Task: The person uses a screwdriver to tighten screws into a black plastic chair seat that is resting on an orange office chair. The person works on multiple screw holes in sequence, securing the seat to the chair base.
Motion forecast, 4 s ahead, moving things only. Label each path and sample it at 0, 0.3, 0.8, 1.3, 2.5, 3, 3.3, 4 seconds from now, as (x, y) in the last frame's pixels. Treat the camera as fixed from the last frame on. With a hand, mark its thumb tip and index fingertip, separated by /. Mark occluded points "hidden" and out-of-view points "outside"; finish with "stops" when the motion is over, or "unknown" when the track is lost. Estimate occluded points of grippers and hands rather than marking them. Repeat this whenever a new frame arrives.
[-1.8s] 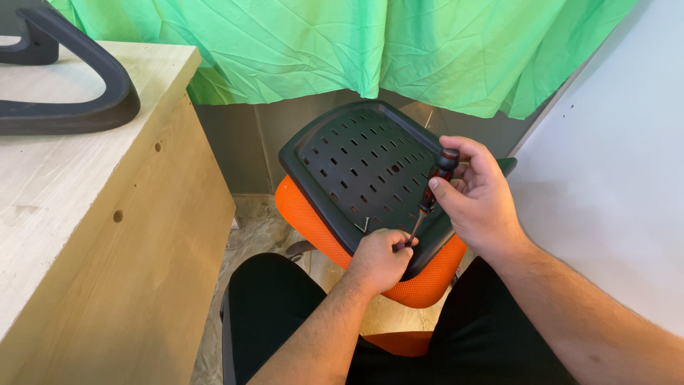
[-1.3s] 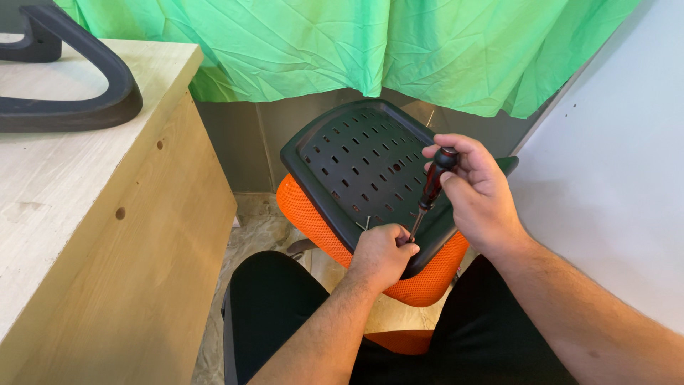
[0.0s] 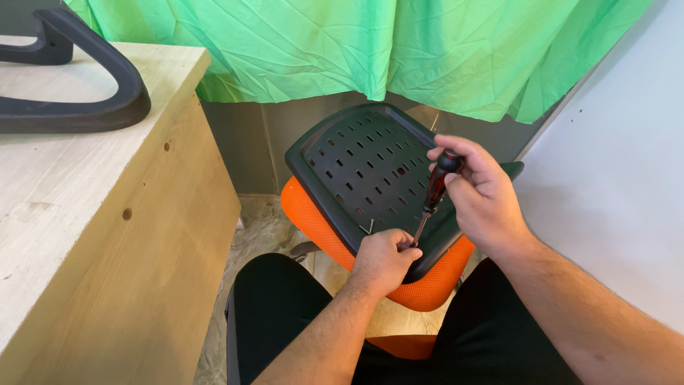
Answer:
red and black screwdriver: (435, 189) (434, 189) (431, 188) (430, 187) (431, 186) (426, 208) (421, 212) (398, 205)
left hand: (417, 254)/(411, 249) (417, 252)/(411, 246) (417, 252)/(413, 245) (419, 251)/(415, 245) (414, 241)/(403, 238) (411, 228)/(408, 229) (415, 225)/(409, 226) (367, 219)/(357, 217)
right hand: (447, 177)/(438, 143) (439, 183)/(437, 143) (428, 182)/(431, 141) (434, 182)/(437, 136) (430, 185)/(439, 140) (433, 209)/(439, 190) (422, 217)/(426, 202) (401, 210)/(403, 192)

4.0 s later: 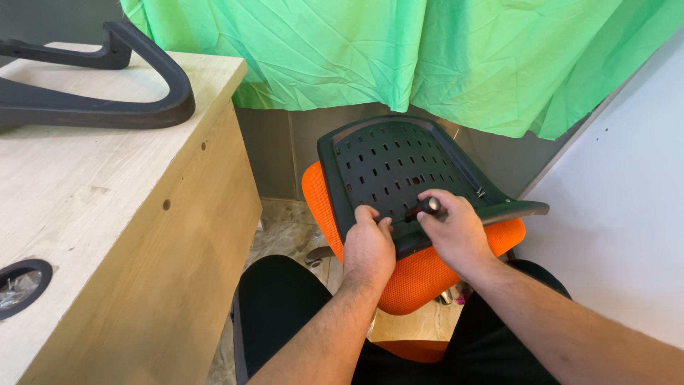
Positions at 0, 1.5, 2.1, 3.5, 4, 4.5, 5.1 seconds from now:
red and black screwdriver: (417, 210) (483, 212) (414, 213) (480, 226) (437, 221) (422, 215) (412, 231)
black perforated plastic chair seat: (408, 182) (408, 183) (396, 173) (407, 174) stops
orange office chair: (401, 230) (389, 225) (386, 226) (390, 222) stops
left hand: (386, 221)/(376, 219) (468, 230)/(474, 213) (389, 226)/(397, 212) (467, 251)/(463, 237) (421, 246)/(423, 228) (409, 230)/(411, 193) (407, 236)/(410, 218)
right hand: (419, 214)/(423, 196) (472, 220)/(473, 203) (408, 221)/(405, 204) (470, 237)/(469, 219) (432, 233)/(425, 218) (419, 227)/(406, 212) (421, 235)/(416, 234)

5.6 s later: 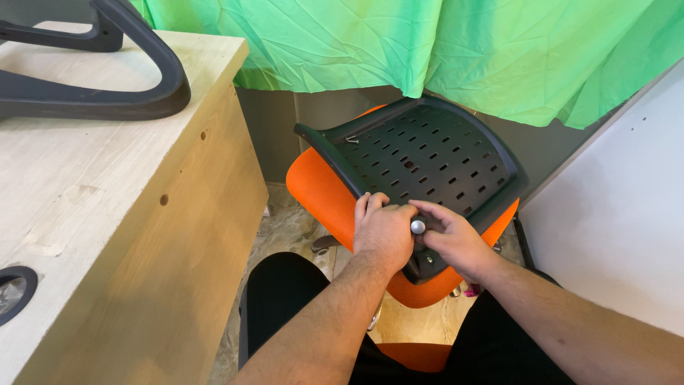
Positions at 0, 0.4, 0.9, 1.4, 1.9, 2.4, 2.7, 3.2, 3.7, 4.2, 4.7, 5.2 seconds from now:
red and black screwdriver: (417, 227) (449, 217) (468, 219) (468, 223) (421, 225) (408, 220) (407, 221) (410, 226) (412, 228) (415, 229) (411, 232) (395, 234)
small metal screw: hidden hidden (435, 241) (435, 241) hidden hidden hidden hidden hidden (434, 200) (430, 234) (433, 252)
left hand: (411, 230)/(413, 214) (418, 254)/(401, 204) (426, 263)/(375, 200) (409, 257)/(370, 198) (416, 231)/(419, 215) (415, 231)/(407, 218) (418, 234)/(409, 224) (420, 236)/(410, 230) (419, 235)/(411, 229) (420, 236)/(414, 227) (421, 237)/(418, 222) (404, 232)/(403, 214)
right hand: (417, 230)/(408, 203) (440, 222)/(441, 208) (466, 220)/(463, 214) (464, 224)/(464, 216) (429, 237)/(423, 209) (436, 255)/(422, 239) (435, 248)/(429, 241) (428, 245)/(430, 235) (424, 236)/(426, 225) (440, 196)/(429, 190) (436, 231)/(427, 227) (433, 253)/(424, 250)

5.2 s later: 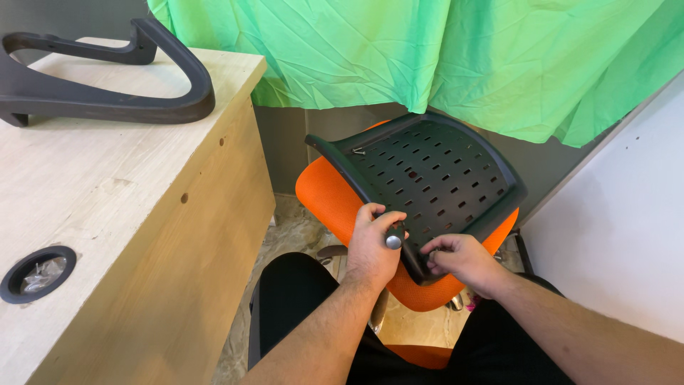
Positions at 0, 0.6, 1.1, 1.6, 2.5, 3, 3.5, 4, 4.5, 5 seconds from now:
red and black screwdriver: (394, 235) (392, 233) (400, 235) (399, 230) (396, 225) (397, 225) (419, 232) (467, 210) (475, 205) (457, 199)
small metal screw: (431, 255) (422, 254) hidden hidden hidden hidden hidden hidden (422, 244) (417, 249)
left hand: (403, 234)/(403, 217) (400, 232)/(398, 216) (401, 239)/(403, 221) (411, 238)/(405, 223) (410, 236)/(403, 224) (410, 237)/(403, 224) (412, 244)/(412, 223) (429, 257)/(420, 249) (417, 254)/(420, 250) (419, 257)/(416, 249)
right hand: (431, 256)/(422, 254) (422, 261)/(418, 254) (411, 251)/(417, 251) (423, 257)/(422, 253) (412, 252)/(428, 262) (421, 256)/(424, 254) (421, 247)/(406, 219) (477, 198)/(485, 179) (493, 190)/(508, 162) (472, 185)/(471, 154)

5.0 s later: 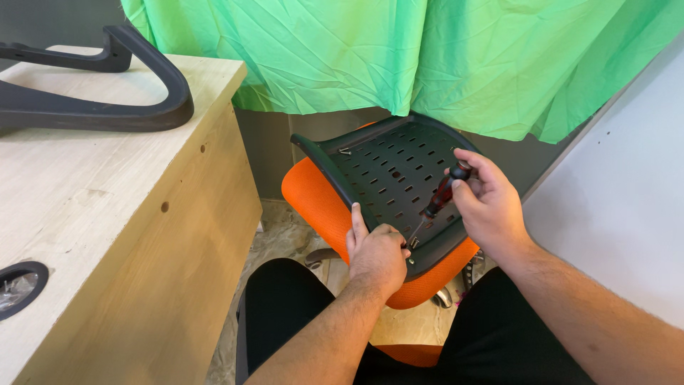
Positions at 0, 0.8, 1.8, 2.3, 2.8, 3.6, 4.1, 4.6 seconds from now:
red and black screwdriver: (441, 197) (436, 205) (434, 199) (433, 197) (439, 195) (439, 206) (438, 200) (428, 202)
small metal screw: (405, 247) hidden hidden hidden hidden hidden (400, 260) hidden
left hand: (407, 255)/(404, 247) (432, 238)/(416, 210) (434, 219)/(424, 203) (437, 220)/(428, 205) (437, 216)/(432, 204) (415, 218)/(413, 196) (385, 242)/(368, 204) (429, 231)/(417, 198)
right hand: (456, 182)/(454, 152) (439, 190)/(446, 152) (445, 191)/(442, 178) (446, 189)/(434, 177) (453, 191)/(442, 168) (442, 189)/(448, 159) (439, 207)/(444, 157) (431, 190)/(432, 162)

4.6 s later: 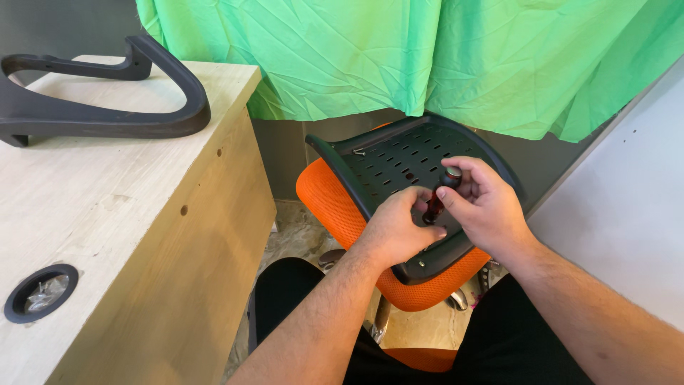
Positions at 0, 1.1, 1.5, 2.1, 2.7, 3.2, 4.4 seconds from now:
left hand: (439, 232)/(427, 199) (441, 210)/(438, 197) (446, 208)/(440, 190) (415, 259)/(405, 241) (410, 259)/(407, 248) (408, 259)/(403, 243) (447, 213)/(423, 176)
right hand: (441, 190)/(441, 162) (452, 180)/(445, 163) (453, 181)/(442, 168) (457, 184)/(446, 164) (443, 197)/(443, 159) (446, 195)/(441, 167) (446, 187)/(445, 170)

